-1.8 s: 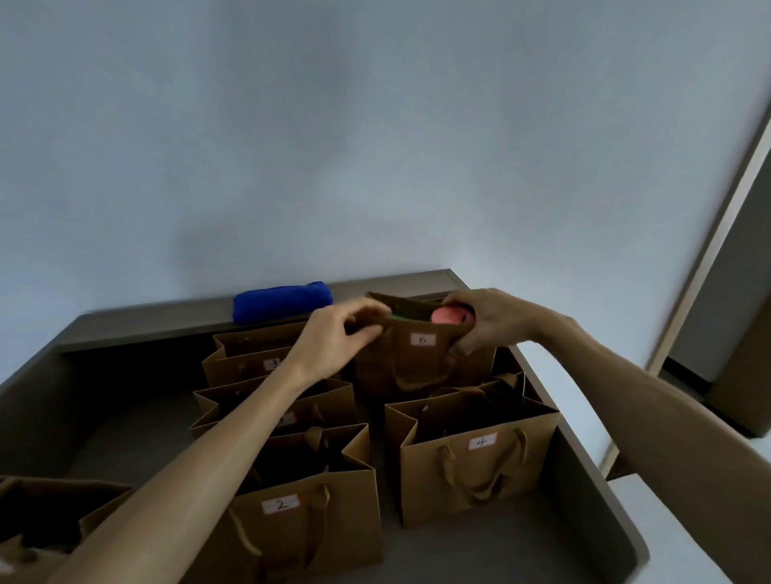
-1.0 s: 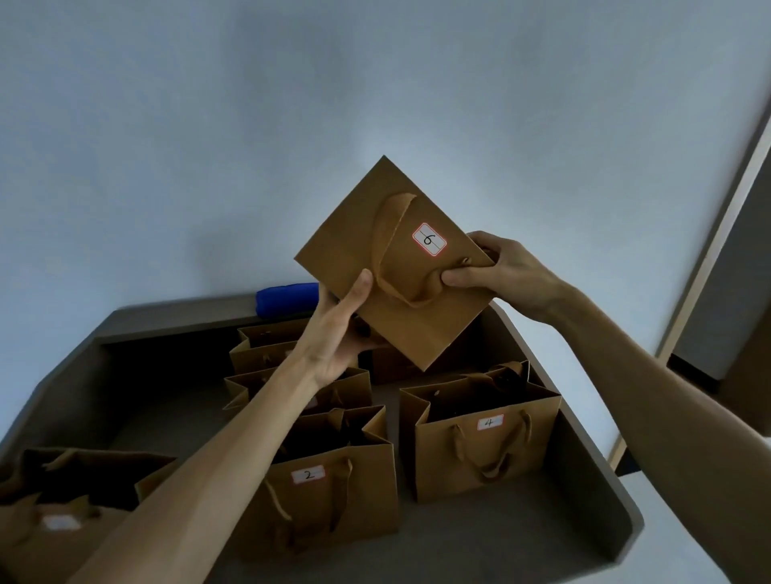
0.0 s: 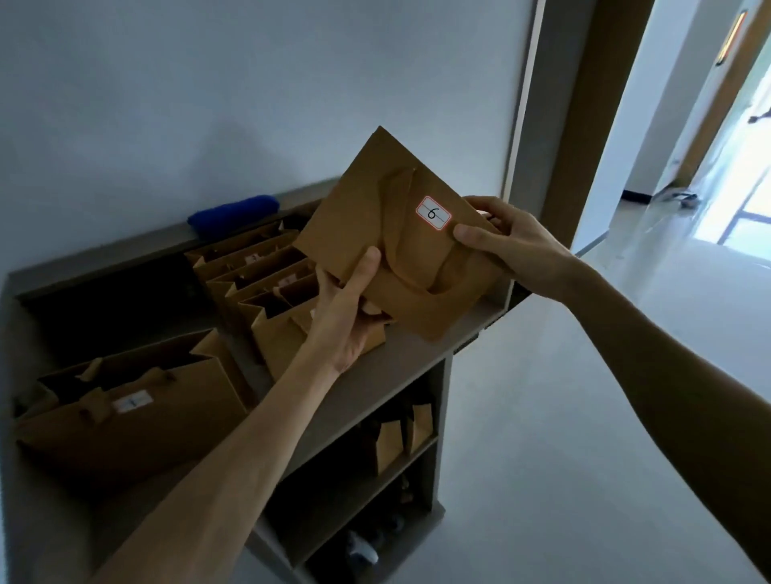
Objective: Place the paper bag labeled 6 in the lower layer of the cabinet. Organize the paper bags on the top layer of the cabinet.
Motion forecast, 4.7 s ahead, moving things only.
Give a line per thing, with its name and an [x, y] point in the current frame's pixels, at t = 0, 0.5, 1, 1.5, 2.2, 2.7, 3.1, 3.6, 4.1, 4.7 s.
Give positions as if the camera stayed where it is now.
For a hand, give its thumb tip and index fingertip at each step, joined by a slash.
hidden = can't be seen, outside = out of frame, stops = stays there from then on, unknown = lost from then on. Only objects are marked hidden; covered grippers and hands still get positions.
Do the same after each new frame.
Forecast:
brown paper bag labeled 6: [404, 235] [475, 320] [468, 435] [393, 478] [334, 482] [330, 476] [338, 472] [355, 477] stops
left hand: [379, 258]/[349, 237] [467, 343]/[423, 320] [463, 456]/[439, 436] [364, 479]/[387, 480] [315, 483]/[331, 484] [310, 482]/[308, 481] [312, 470]/[305, 465] [353, 479]/[346, 476] [389, 418]/[391, 410] [287, 304]/[295, 294]
right hand: [458, 229]/[455, 203] [529, 317]/[522, 288] [514, 432]/[502, 405] [430, 466]/[427, 445] [350, 474]/[361, 454] [342, 449]/[339, 444] [354, 441]/[346, 433] [382, 439]/[381, 440] [433, 323]/[429, 323] [357, 233]/[353, 235]

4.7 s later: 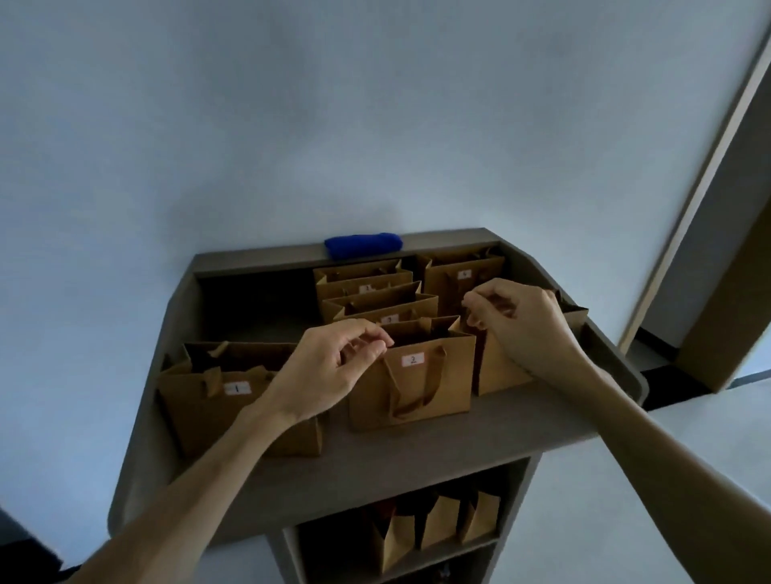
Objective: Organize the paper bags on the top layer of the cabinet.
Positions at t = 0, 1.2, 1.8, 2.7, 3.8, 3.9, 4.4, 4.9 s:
brown paper bag labeled 1: [229, 407] [253, 409] [242, 429] stops
brown paper bag labeled 2: [412, 378] [412, 378] [412, 378] [417, 351] [252, 314] [248, 315] [244, 361] [243, 359]
left hand: [383, 349]/[394, 341] [250, 345]/[263, 348] [281, 329]/[289, 328] [387, 308]/[390, 308] [196, 297]/[205, 300] [190, 293]/[199, 295] [202, 345]/[207, 352] [246, 310]/[253, 313]
right hand: [471, 298]/[465, 299] [330, 277]/[327, 279] [363, 279]/[358, 281] [437, 302]/[429, 304] [258, 275]/[257, 276] [255, 273]/[253, 273] [265, 335]/[265, 338] [299, 312]/[296, 313]

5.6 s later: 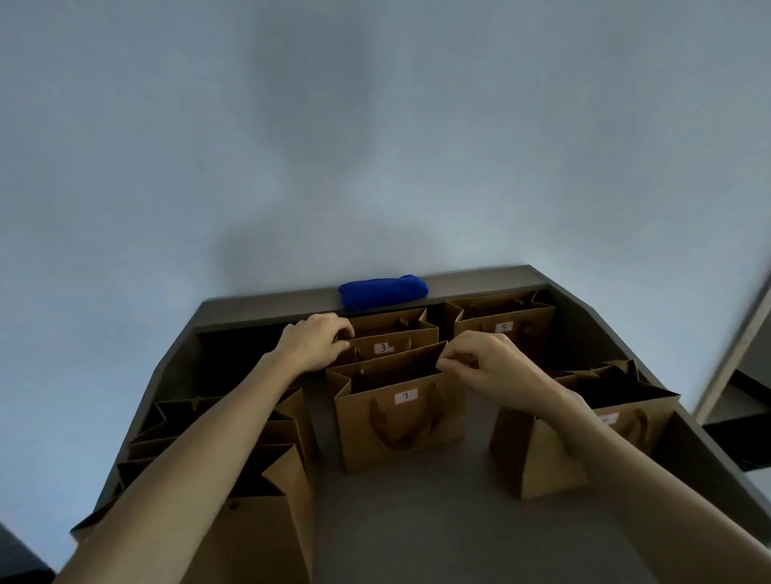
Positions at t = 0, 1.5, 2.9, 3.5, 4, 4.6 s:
brown paper bag labeled 3: [385, 341] [237, 379] [229, 376] stops
brown paper bag labeled 7: [400, 415] [400, 415] [393, 380] [374, 364] [377, 340] [377, 340]
left hand: [352, 340]/[355, 330] [193, 382]/[203, 378] [356, 354]/[362, 352] [344, 340]/[347, 334] [498, 366]/[506, 361] [489, 324]/[489, 310]
right hand: [441, 361]/[435, 364] [294, 366]/[287, 363] [423, 339]/[420, 339] [412, 333]/[406, 327] [550, 344]/[542, 342] [570, 342]/[562, 345]

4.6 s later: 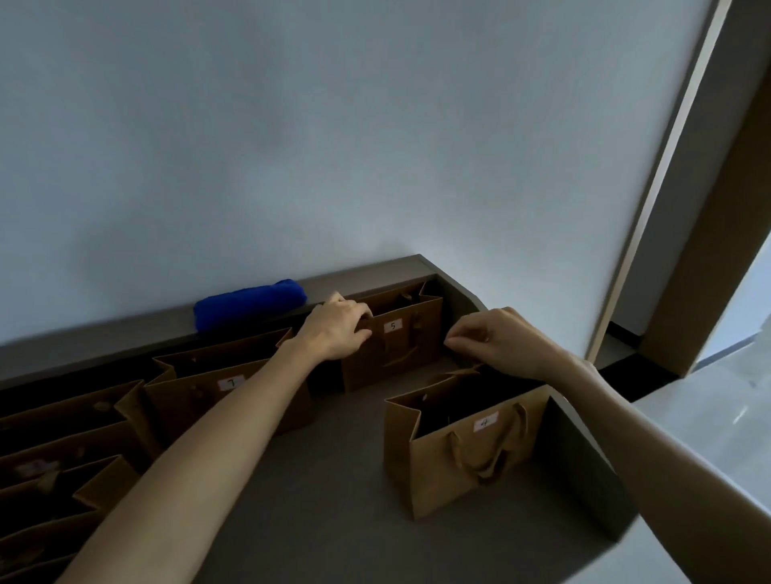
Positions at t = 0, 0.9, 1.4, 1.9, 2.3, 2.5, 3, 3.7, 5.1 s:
brown paper bag labeled 5: [392, 340] [383, 372] [264, 439] [225, 461] [221, 428] stops
brown paper bag labeled 4: [472, 446] [472, 446] [472, 446] [472, 446] [472, 446] [475, 442] [445, 406] [315, 488] [242, 542]
left hand: [373, 327]/[374, 311] [362, 342]/[371, 333] [224, 420]/[232, 414] [198, 431]/[214, 412] [360, 432]/[372, 412] [434, 451]/[432, 418] [389, 379]/[397, 379] [210, 476]/[235, 474] outside
right hand: [449, 340]/[443, 344] [433, 318]/[426, 317] [322, 376]/[319, 374] [305, 390]/[295, 383] [415, 347]/[410, 349] [449, 348]/[443, 348] [477, 339]/[472, 329] [344, 407]/[335, 387] outside

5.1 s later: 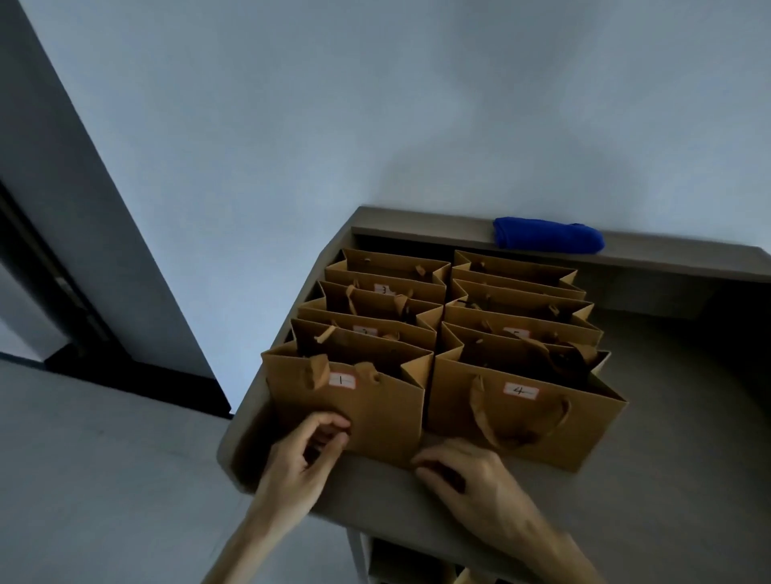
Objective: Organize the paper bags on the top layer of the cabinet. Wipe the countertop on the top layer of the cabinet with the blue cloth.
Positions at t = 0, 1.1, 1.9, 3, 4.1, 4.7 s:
brown paper bag labeled 1: [347, 400] [366, 363] stops
brown paper bag labeled 4: [520, 412] [515, 402] [511, 390] stops
blue cloth: [548, 236] [548, 236] [548, 236] [678, 317] [625, 366] [644, 404]
left hand: [347, 441]/[348, 425] [491, 437]/[495, 420] [547, 260]/[554, 253] [626, 281]/[643, 247] [600, 298]/[596, 293] [594, 296]/[591, 295]
right hand: [421, 471]/[405, 455] [584, 463]/[581, 466] [651, 284]/[643, 286] [690, 340]/[695, 302] [599, 377]/[597, 341] [615, 411]/[610, 372]

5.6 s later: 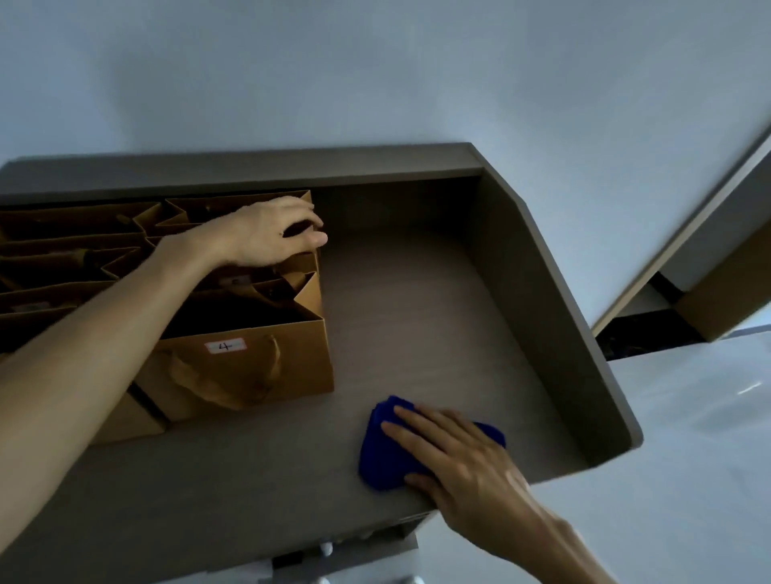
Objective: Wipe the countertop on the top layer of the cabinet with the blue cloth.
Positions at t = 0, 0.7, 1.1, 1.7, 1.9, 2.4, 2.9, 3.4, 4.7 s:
brown paper bag labeled 5: [247, 277] [247, 277] [247, 277] [247, 277] [247, 277] [247, 277] [247, 277] [247, 277] [417, 247]
brown paper bag labeled 4: [235, 361] [235, 361] [235, 361] [235, 361] [235, 361] [235, 361] [235, 361] [235, 361] [443, 334]
blue cloth: [419, 446] [272, 466] [273, 478] [113, 532] [42, 536] [126, 517] [55, 532] [213, 501] [234, 492]
left hand: [324, 235]/[323, 221] [236, 347]/[253, 328] [359, 493]/[355, 438] [188, 534]/[199, 463] [138, 509]/[146, 467] [218, 520]/[220, 452] [162, 513]/[165, 456] [309, 471]/[312, 425] [303, 433]/[316, 421]
right hand: [407, 473]/[386, 420] [251, 495]/[239, 432] [393, 393]/[383, 376] [415, 387]/[412, 370] [413, 385]/[412, 367] [411, 384]/[411, 371] [409, 385]/[413, 371] [408, 364]/[399, 351] [462, 270]/[454, 268]

